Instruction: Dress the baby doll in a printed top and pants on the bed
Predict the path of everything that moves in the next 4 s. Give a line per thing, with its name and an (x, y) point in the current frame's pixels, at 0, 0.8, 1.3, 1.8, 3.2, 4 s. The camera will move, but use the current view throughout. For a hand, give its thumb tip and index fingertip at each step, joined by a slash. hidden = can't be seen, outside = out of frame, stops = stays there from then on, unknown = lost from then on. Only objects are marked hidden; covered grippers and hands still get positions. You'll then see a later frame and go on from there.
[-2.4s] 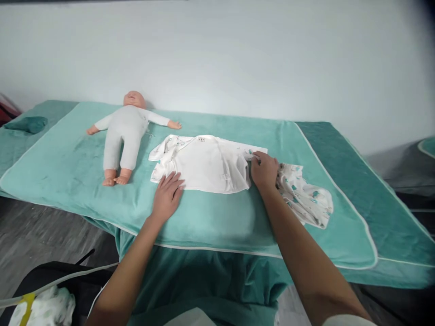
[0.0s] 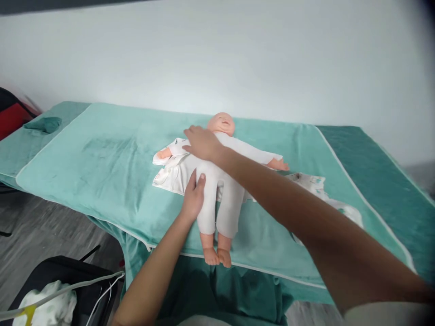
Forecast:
printed baby top: (184, 174) (194, 176) (191, 176) (192, 175) (224, 169) (223, 164)
right hand: (186, 145)/(187, 137) (188, 148)/(191, 145) (188, 149)/(193, 146) (193, 147)/(191, 145) (227, 155)/(229, 158) (271, 145)/(270, 145)

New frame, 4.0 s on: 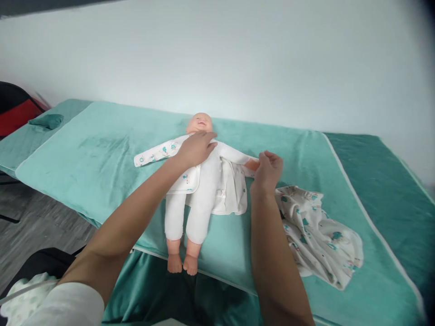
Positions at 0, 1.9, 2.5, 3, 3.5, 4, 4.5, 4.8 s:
baby doll: (204, 174) (190, 153) (187, 175) stops
printed baby top: (211, 170) (214, 175) (197, 164) (197, 166) (192, 162) (193, 166) stops
left hand: (213, 144)/(216, 139) (221, 148)/(223, 142) (193, 135)/(197, 135) (193, 161)/(196, 152) (193, 184)/(200, 182) (150, 167)/(142, 158) (141, 159)/(135, 151) (141, 161)/(133, 151)
right hand: (264, 153)/(264, 153) (244, 157)/(234, 156) (221, 193)/(208, 169) (216, 166)/(215, 168) (210, 176)/(215, 172) (229, 167)/(233, 167) (237, 168)/(241, 162) (234, 167)/(239, 163)

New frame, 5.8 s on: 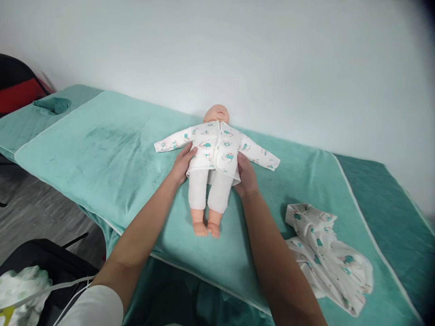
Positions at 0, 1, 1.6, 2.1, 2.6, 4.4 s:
printed baby pants: (329, 255) (316, 249) (298, 236) (164, 216) hidden (196, 221)
left hand: (197, 149)/(195, 141) (185, 180)/(187, 172) (200, 198)/(203, 181) unknown

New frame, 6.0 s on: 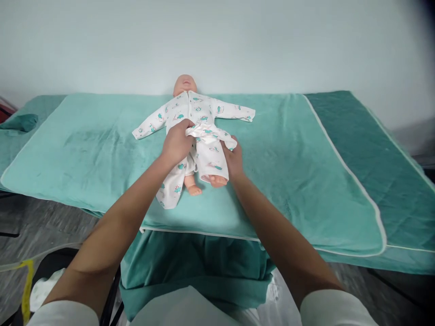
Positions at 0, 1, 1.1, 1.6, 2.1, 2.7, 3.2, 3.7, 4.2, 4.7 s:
printed baby pants: (200, 158) (188, 157) (186, 158) (186, 160) (182, 163) (184, 160) (185, 160) (187, 161) (188, 164) (196, 185)
left hand: (192, 137)/(196, 132) (184, 140)/(181, 135) (180, 138)/(176, 135) (189, 151)/(183, 135) (177, 141)/(178, 142) (177, 142)/(178, 141) (176, 143)/(179, 144) (176, 144)/(179, 145) (174, 145)/(179, 147) (189, 188)/(188, 179)
right hand: (216, 140)/(214, 146) (190, 132)/(189, 136) (184, 143)/(182, 140) (185, 138)/(189, 134) (178, 158)/(182, 158) (177, 153)/(180, 153) (183, 153)/(183, 150) (182, 149)/(182, 145) (180, 153)/(179, 149) unknown

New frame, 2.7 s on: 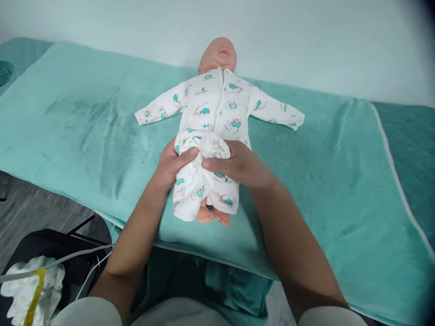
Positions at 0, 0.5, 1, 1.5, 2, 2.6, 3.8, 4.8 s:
printed baby pants: (204, 174) (206, 174) (208, 177) (210, 181) (222, 224) (211, 214) (203, 187) (208, 183)
left hand: (200, 148)/(198, 141) (198, 149)/(198, 146) (198, 150)/(197, 147) (197, 154)/(199, 153) (213, 234)/(209, 211) (188, 225)/(190, 219) (179, 147)/(175, 149) (194, 199)/(185, 209)
right hand: (197, 165)/(197, 159) (207, 167)/(203, 156) (206, 161)/(203, 150) (200, 164)/(198, 154) unknown

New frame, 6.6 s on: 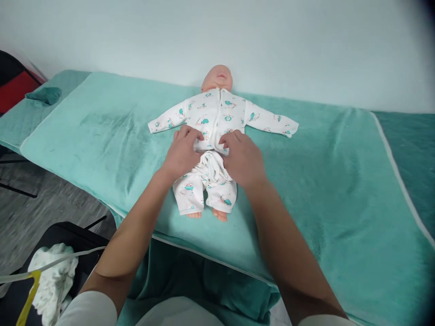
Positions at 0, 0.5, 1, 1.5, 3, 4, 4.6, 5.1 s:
baby doll: (213, 134) (213, 134) (213, 134) (213, 134) (213, 134) (209, 123) (208, 121) (212, 120)
printed baby pants: (206, 181) (206, 181) (206, 181) (206, 181) (208, 169) (208, 167) (207, 161) (211, 158)
left hand: (202, 152)/(203, 142) (202, 141)/(203, 137) (196, 134)/(200, 133) unknown
right hand: (220, 150)/(219, 147) (219, 141)/(221, 145) (225, 137)/(229, 142) (278, 148)/(286, 155) (231, 149)/(235, 150) (239, 134)/(242, 135) (237, 123)/(240, 128) (234, 114)/(240, 126)

